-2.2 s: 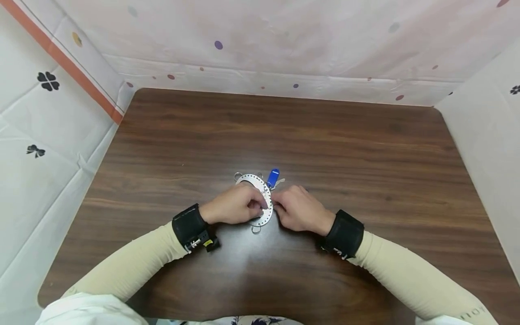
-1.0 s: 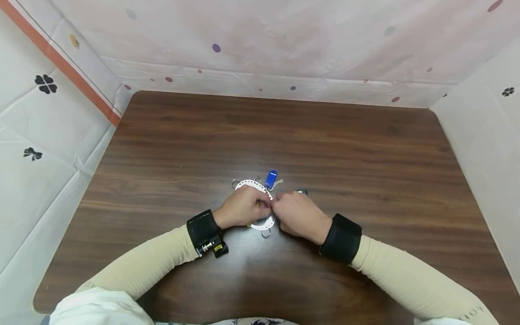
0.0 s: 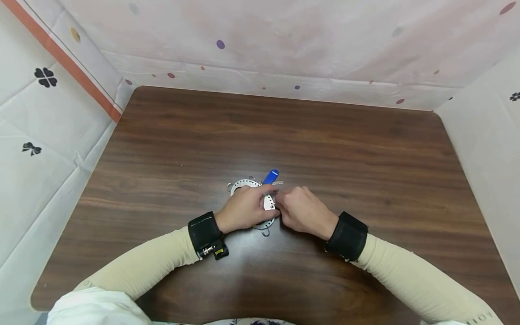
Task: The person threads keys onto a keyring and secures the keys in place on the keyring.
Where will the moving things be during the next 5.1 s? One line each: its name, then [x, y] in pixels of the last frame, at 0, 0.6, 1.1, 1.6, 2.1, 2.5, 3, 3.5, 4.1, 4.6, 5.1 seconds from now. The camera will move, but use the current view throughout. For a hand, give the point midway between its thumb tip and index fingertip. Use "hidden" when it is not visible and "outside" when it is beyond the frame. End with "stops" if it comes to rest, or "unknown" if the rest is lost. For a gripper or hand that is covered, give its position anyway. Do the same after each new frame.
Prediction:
key with blue tag: hidden hidden hidden hidden [291, 199] [287, 196] hidden hidden [282, 235] [283, 226] [287, 223]
right hand: [284, 210] [286, 208] [281, 207] [282, 211] [287, 203] [284, 202] [284, 207] [285, 215] [285, 230] [281, 216] [285, 210]

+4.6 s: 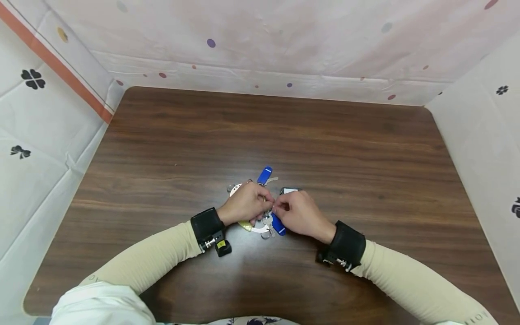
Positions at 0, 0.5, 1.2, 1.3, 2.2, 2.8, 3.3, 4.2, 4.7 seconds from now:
white perforated keyring plate with yellow handle and attached key: [252, 208] [252, 208] [252, 208] [252, 208] [253, 208] [256, 208] [254, 209] [249, 184] [249, 185]
key with blue tag: [277, 224] [281, 220] [275, 221] [278, 218] [278, 218] [282, 219] [283, 217] [271, 193] [270, 194]
key with black tag: [290, 190] [290, 190] [290, 190] [290, 190] [290, 190] [290, 190] [284, 190] [285, 207] [277, 209]
left hand: [275, 208] [276, 208] [270, 212] [270, 213] [267, 217] [272, 206] [266, 225] [266, 206] [263, 207]
right hand: [275, 213] [279, 208] [282, 210] [282, 210] [281, 214] [280, 182] [284, 195] [278, 202] [268, 203]

